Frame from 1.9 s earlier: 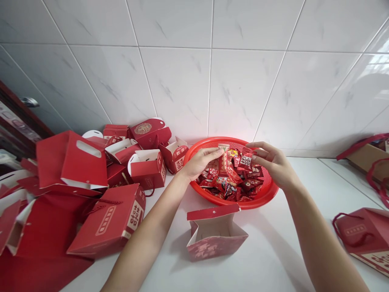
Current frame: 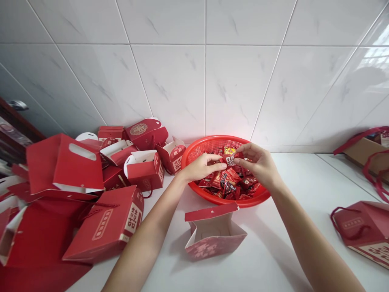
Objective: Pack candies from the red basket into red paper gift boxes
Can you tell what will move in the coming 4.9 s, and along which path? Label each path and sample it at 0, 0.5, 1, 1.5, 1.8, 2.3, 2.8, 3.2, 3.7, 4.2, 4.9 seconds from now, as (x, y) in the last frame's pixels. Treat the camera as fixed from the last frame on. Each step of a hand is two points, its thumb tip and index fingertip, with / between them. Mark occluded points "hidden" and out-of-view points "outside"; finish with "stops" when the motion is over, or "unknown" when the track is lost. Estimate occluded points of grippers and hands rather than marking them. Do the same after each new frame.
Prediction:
large red snack packet with noodle picture: (229, 179) (229, 179) (223, 179) (242, 164) (251, 153) (238, 154) (232, 159) (230, 153) (222, 146) stops
orange-red patterned candy packet: (211, 176) (211, 173) (205, 160) (208, 163) (211, 167) (212, 174) (213, 182) hidden hidden hidden hidden
small red candy with white characters: (230, 161) (227, 157) (216, 145) (219, 147) (221, 149) hidden hidden hidden hidden hidden hidden
left hand: (230, 166)/(227, 171) (227, 157)/(220, 166) (214, 145)/(213, 153) (216, 149)/(212, 156) (220, 150)/(215, 158) (224, 161)/(221, 166) (224, 172)/(226, 174) (228, 159)/(220, 168) (224, 154)/(216, 161) (223, 153)/(218, 159) (223, 153)/(222, 155)
right hand: (232, 159)/(236, 154) (233, 157)/(238, 155) (229, 180)/(224, 172) (240, 155)/(244, 158) (251, 142)/(247, 145) (239, 156)/(241, 151) (235, 161)/(238, 153) (244, 156)/(244, 155) (246, 167)/(253, 172) (245, 157)/(254, 166) (240, 155)/(240, 150)

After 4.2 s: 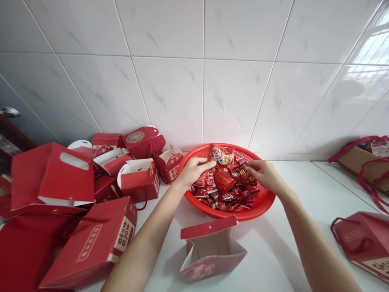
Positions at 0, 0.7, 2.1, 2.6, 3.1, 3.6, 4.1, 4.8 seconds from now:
dark red candy with gold lettering: (243, 172) (238, 166) (241, 153) (243, 169) hidden hidden hidden hidden
small red candy with cream label: hidden hidden hidden hidden (241, 188) (240, 174) (232, 168) (223, 161)
left hand: (221, 163)/(216, 169) (221, 163)/(220, 164) (220, 160)/(218, 160) (218, 159)/(216, 160) (220, 161)/(217, 162) (221, 161)/(218, 160) (224, 165)/(221, 165) (221, 163)/(218, 159)
right hand: (243, 167)/(252, 175) (238, 165)/(238, 159) (244, 157)/(249, 158) (251, 193)/(237, 193) (241, 186)/(241, 188) (241, 167)/(241, 166) (239, 165)/(241, 162) (237, 162)/(237, 163)

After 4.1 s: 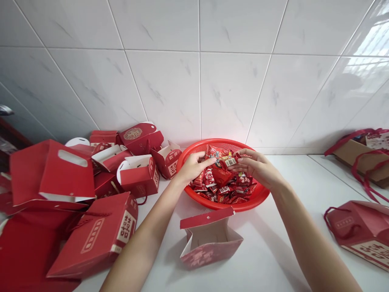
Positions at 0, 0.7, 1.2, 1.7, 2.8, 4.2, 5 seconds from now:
small red candy with cream label: (230, 162) (220, 156) (220, 157) (221, 156) (220, 156) (221, 156) (225, 165)
dark red packet with round white logo: hidden hidden hidden hidden hidden (235, 168) (241, 151)
right hand: (236, 159)/(238, 156) (235, 156)/(235, 157) (245, 182)/(238, 186) (239, 187)/(222, 180) (235, 180)/(221, 180) (232, 169)/(232, 162) (239, 153)/(243, 153)

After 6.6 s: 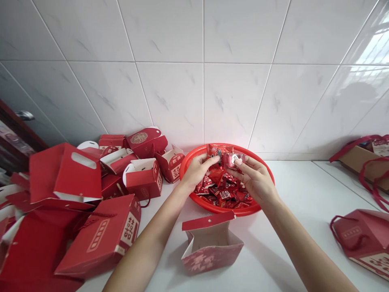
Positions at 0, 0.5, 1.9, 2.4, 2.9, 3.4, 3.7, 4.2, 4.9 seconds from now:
red floral paper gift box: (211, 247) (211, 247) (211, 247) (211, 247) (211, 247) (211, 247) (211, 247) (211, 247) (221, 252)
large red snack packet with noodle picture: (219, 153) (215, 151) (214, 160) (219, 161) (226, 160) (227, 160) (228, 160) (238, 178) (232, 217)
dark red packet with round white logo: (233, 161) (239, 158) (241, 173) (239, 180) (246, 181) (248, 181) (249, 181) (271, 192) (275, 224)
left hand: (221, 156)/(222, 158) (217, 151)/(212, 157) (214, 155)/(212, 158) (221, 160)/(217, 161) (204, 171)/(214, 159) (215, 185)/(218, 178) (212, 182)/(211, 179) (203, 232)/(207, 245) (216, 241)/(231, 241)
right hand: (235, 158)/(233, 159) (242, 157)/(243, 159) (233, 165)/(239, 171) (229, 166)/(228, 165) (237, 162)/(238, 163) (238, 163)/(240, 165) (238, 162)/(241, 165) (253, 173)/(248, 171) (251, 214)/(248, 214)

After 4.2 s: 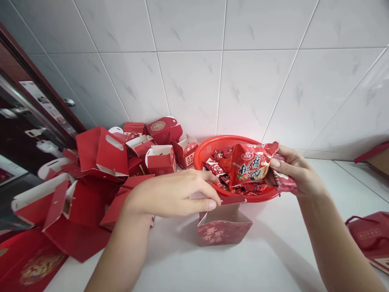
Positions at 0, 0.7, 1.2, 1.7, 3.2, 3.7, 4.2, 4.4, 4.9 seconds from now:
red floral paper gift box: (224, 225) (230, 228) (240, 233) hidden (229, 245) (237, 250) (233, 224) (221, 237) (223, 240)
large red snack packet with noodle picture: (251, 165) (243, 197) (237, 222) (245, 232) (224, 248) (232, 256) (227, 230) (227, 232) (225, 237)
dark red packet with round white logo: (284, 178) (285, 204) (285, 236) hidden (268, 243) (277, 253) (266, 215) (254, 210) (250, 220)
left hand: (217, 206)/(219, 217) (227, 215)/(240, 217) (234, 242)/(243, 203) unknown
right hand: (267, 159)/(261, 159) (263, 194)/(259, 195) (255, 216)/(252, 231) (264, 229)/(270, 249) (246, 222)/(244, 243) (259, 229)/(252, 247) (247, 195)/(244, 203) (240, 192)/(236, 194) (240, 209)/(243, 215)

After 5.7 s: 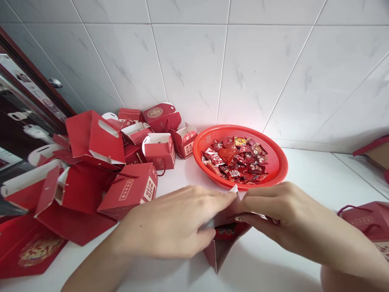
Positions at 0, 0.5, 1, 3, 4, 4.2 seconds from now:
red floral paper gift box: (224, 235) (226, 234) (226, 240) (226, 241) (233, 244) (240, 245)
large red snack packet with noodle picture: (226, 232) (226, 231) (230, 234) (222, 238) (227, 243) (235, 243)
small red candy with cream label: (277, 211) (273, 205) (261, 191) (249, 217) hidden hidden
left hand: (211, 225)/(235, 221) (217, 226)/(235, 225) (257, 205)/(248, 224) (222, 255)/(233, 230) (219, 262)/(237, 235) (220, 261)/(247, 237)
right hand: (240, 213)/(232, 228) (247, 177)/(247, 186) (247, 156)/(243, 171) (259, 214)/(258, 214) (252, 224)/(261, 236) (254, 224)/(278, 232)

